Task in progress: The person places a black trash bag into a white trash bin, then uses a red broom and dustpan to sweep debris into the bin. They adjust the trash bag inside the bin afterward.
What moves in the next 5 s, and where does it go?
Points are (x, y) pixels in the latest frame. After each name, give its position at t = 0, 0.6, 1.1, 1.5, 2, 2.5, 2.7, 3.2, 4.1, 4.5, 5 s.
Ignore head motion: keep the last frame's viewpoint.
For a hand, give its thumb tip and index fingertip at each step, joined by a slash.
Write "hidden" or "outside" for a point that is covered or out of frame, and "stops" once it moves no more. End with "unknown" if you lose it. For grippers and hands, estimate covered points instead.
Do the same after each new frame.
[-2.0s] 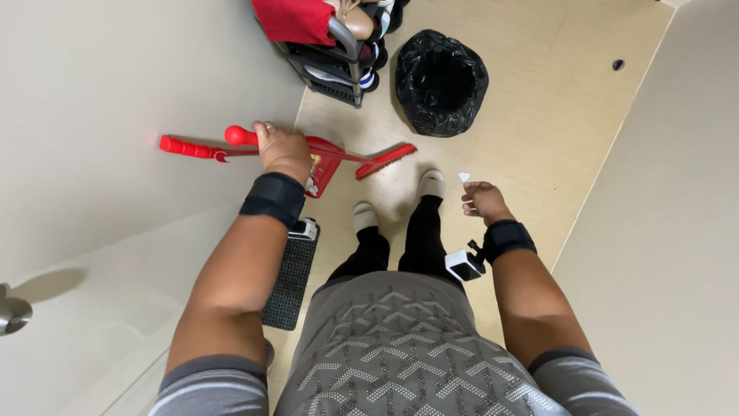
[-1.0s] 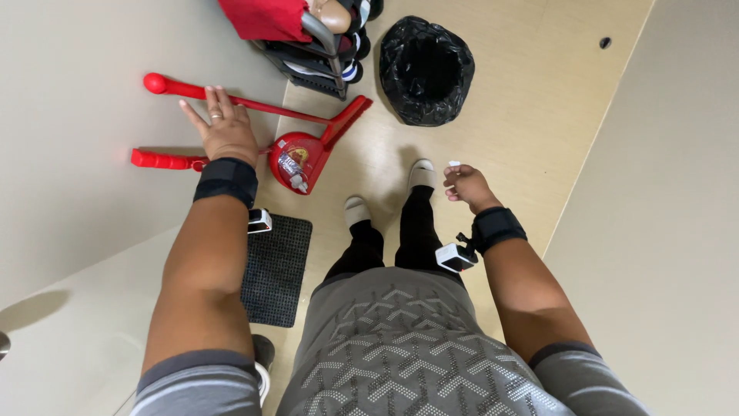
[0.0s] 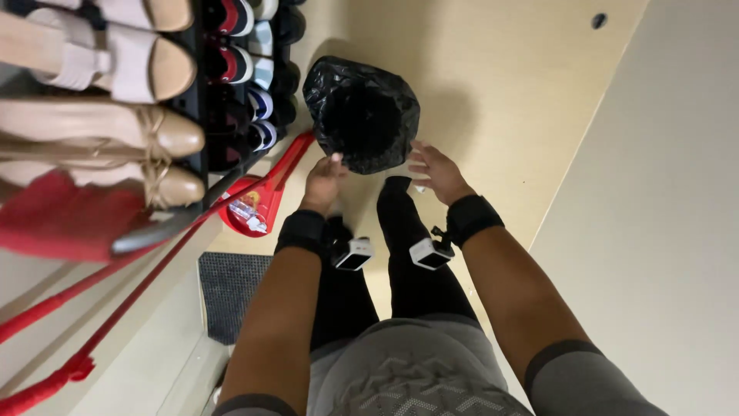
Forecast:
black trash bag: (363, 114) (400, 102) (391, 106) (388, 110) (400, 91) (402, 103) (396, 115) (390, 93) (380, 87) (381, 85) (397, 87)
white ribbed trash bin: (363, 117) (363, 117) (363, 117) (363, 117) (363, 117) (363, 117) (363, 117) (395, 78) (382, 80) (382, 83) (402, 87)
white paper scrap: (420, 188) hidden hidden hidden (424, 147) stops
left hand: (339, 158)/(342, 156) (342, 130)/(349, 137) (338, 133)/(346, 141) (336, 141)/(344, 148) (350, 153)/(331, 137) (344, 163)/(341, 143) (344, 162)/(338, 139) (350, 159)/(327, 137) (352, 156)/(333, 155) (347, 161)/(343, 153) (317, 122)/(314, 129)
right hand: (424, 142)/(414, 142) (398, 124)/(393, 128) (373, 145)/(373, 134) (373, 166)/(373, 147) (441, 136)/(444, 134) (439, 113)/(437, 116) (443, 103)/(451, 100) (406, 155)/(416, 139) (394, 149)/(407, 146) (395, 155)/(399, 145) (442, 108)/(446, 115)

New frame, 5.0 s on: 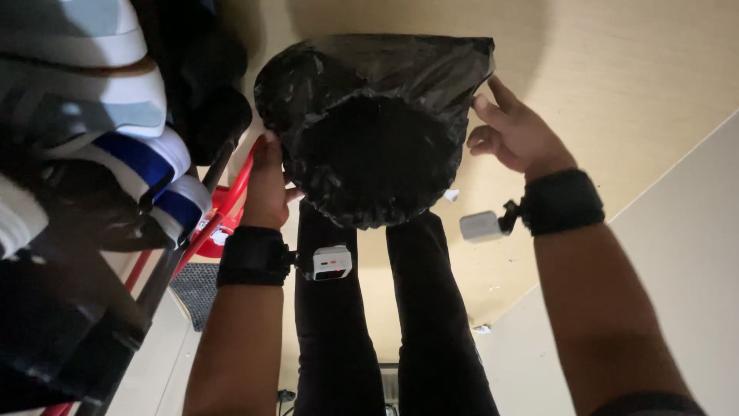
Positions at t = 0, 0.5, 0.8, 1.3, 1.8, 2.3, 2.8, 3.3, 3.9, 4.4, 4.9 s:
black trash bag: (372, 127) (375, 132) (370, 123) (372, 138) (383, 136) (362, 122) (361, 120) (357, 128) (365, 138) (379, 147) (395, 175)
left hand: (270, 135)/(276, 133) (286, 157)/(290, 153) (257, 156)/(254, 143) (280, 127)/(290, 124) (319, 129)/(314, 104) (313, 180)/(297, 141) (294, 170)/(293, 142) (310, 159)/(271, 103) (279, 150)/(273, 122) (302, 149)/(279, 79) (335, 160)/(332, 130)
right hand: (486, 90)/(496, 85) (479, 84)/(480, 83) (487, 65)/(476, 46) (452, 81)/(439, 83) (426, 97)/(402, 56) (431, 185)/(428, 117) (436, 151)/(422, 111) (423, 151)/(410, 91) (478, 93)/(476, 91) (446, 106)/(424, 75) (466, 142)/(445, 131)

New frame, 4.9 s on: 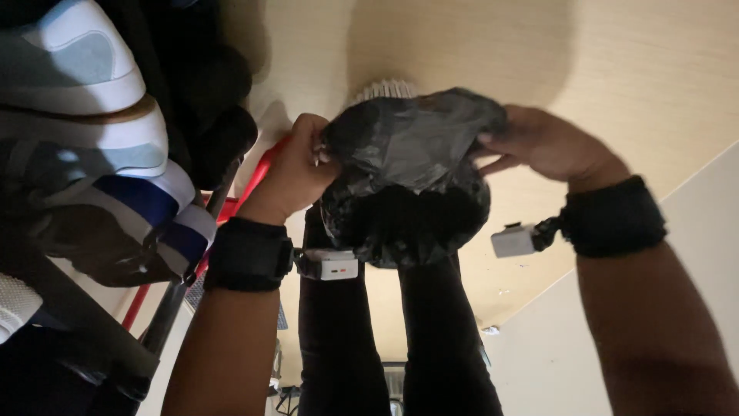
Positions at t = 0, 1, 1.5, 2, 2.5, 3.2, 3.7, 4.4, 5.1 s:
black trash bag: (404, 176) (395, 192) (394, 196) (389, 204) (391, 203) (389, 209) (388, 204) (395, 207) (391, 219)
left hand: (342, 162)/(337, 132) (305, 139)/(299, 132) (343, 156)/(345, 123) (360, 180)/(376, 144) (338, 162)/(342, 137) (353, 155)/(334, 139) (309, 132)/(309, 147) (303, 137)/(307, 133) (331, 151)/(331, 136)
right hand: (478, 137)/(455, 125) (518, 105)/(521, 99) (452, 174)/(429, 142) (421, 206)/(407, 162) (445, 163)/(440, 152) (422, 161)/(413, 145) (489, 122)/(477, 135) (520, 107)/(550, 127) (444, 182)/(428, 161)

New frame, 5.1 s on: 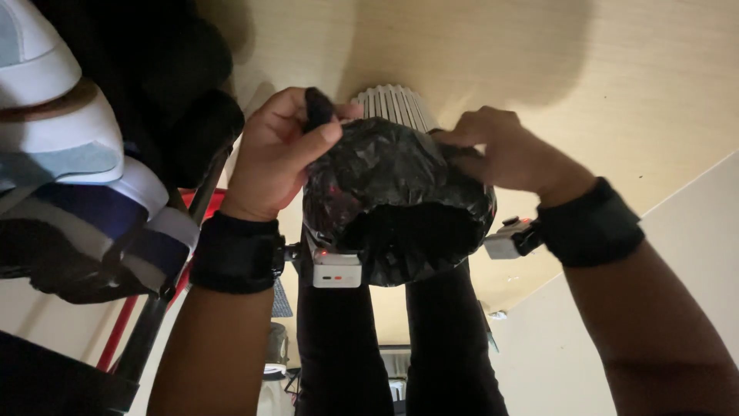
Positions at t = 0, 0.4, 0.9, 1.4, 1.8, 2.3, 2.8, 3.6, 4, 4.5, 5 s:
black trash bag: (396, 200) (403, 198) (404, 198) (405, 194) (402, 200) (405, 206) (402, 207) (403, 212) (404, 217) (410, 217) (418, 212)
left hand: (333, 127)/(332, 111) (377, 161)/(385, 117) (370, 152)/(392, 123) (376, 142)/(385, 110) (384, 152)/(393, 123) (399, 169)/(395, 153) (394, 153)/(382, 150) (388, 163)/(378, 163) (402, 169)/(392, 166) (406, 159)/(399, 151) (394, 164)/(393, 158)
right hand: (452, 161)/(434, 139) (461, 140)/(446, 100) (433, 153)/(417, 147) (426, 144)/(418, 136) (415, 152)/(408, 145) (415, 152)/(417, 149) (404, 143)/(410, 145) (404, 178)/(408, 178) (411, 172)/(416, 152) (415, 150)/(428, 144) (417, 144)/(423, 128)

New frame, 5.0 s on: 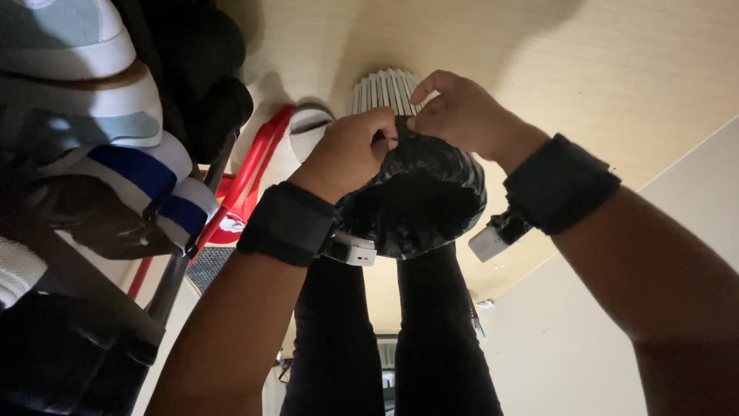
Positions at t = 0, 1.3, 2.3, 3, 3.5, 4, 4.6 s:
black trash bag: (413, 193) (405, 182) (369, 173) (338, 200) (292, 271) (318, 240) (303, 216)
white ribbed trash bin: (402, 158) (402, 158) (340, 225) (309, 244) (265, 304) (299, 261) (264, 251)
left hand: (388, 144)/(388, 137) (362, 129)/(361, 119) (308, 216)/(290, 185) (300, 253)/(290, 226) (278, 324)/(270, 302) (304, 293)/(304, 287) (297, 267)/(290, 250)
right hand: (411, 123)/(417, 107) (445, 118)/(446, 95) (459, 193)/(464, 146) (404, 279)/(413, 242) (390, 302)/(395, 276) (353, 292)/(360, 264) (339, 272)/(360, 231)

